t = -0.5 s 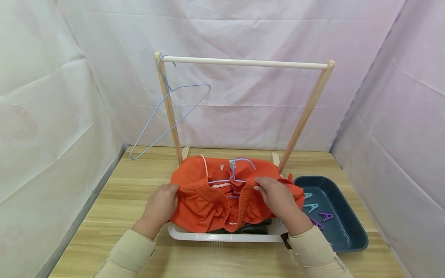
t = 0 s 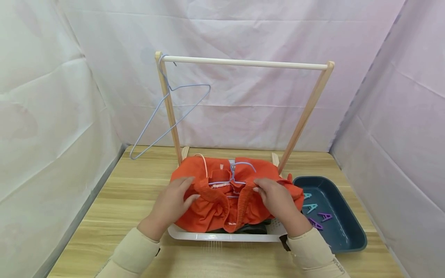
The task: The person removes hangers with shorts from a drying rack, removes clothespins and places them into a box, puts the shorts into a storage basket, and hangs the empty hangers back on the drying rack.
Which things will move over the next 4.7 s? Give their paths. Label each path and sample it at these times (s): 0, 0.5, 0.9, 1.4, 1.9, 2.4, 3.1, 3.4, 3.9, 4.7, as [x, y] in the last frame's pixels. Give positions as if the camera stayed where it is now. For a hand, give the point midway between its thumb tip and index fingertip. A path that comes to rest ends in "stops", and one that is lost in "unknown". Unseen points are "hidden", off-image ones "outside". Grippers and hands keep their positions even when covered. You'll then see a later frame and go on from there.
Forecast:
light blue wire hanger: [232, 188] [232, 189] [232, 190] [232, 190] [232, 188] [239, 182] [251, 179] [257, 178] [262, 179] [272, 175]
left hand: [195, 190] [203, 189] [205, 190] [205, 192] [205, 191] [201, 183] [189, 176] [185, 174] [182, 173] [171, 175]
right hand: [253, 189] [254, 193] [255, 196] [255, 196] [255, 194] [261, 185] [274, 181] [279, 178] [283, 179] [295, 178]

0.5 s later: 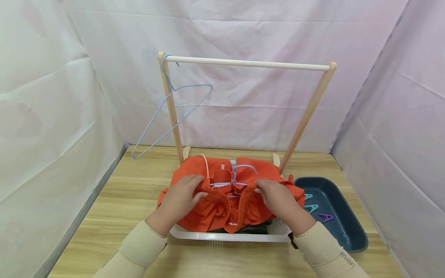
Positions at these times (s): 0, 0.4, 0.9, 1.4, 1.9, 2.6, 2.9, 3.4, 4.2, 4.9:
orange shorts: [229, 197] [229, 197] [229, 197] [229, 197] [228, 196] [230, 195] [230, 195] [231, 195] [233, 195] [240, 192]
light blue wire hanger: [233, 189] [233, 189] [233, 189] [233, 188] [241, 182] [253, 179] [259, 178] [263, 179] [274, 175] [281, 165]
left hand: [205, 189] [207, 189] [207, 191] [206, 191] [203, 182] [191, 176] [187, 174] [183, 173] [173, 174] [178, 178]
right hand: [255, 193] [257, 196] [256, 196] [256, 194] [262, 185] [275, 181] [280, 178] [285, 179] [296, 178] [308, 166]

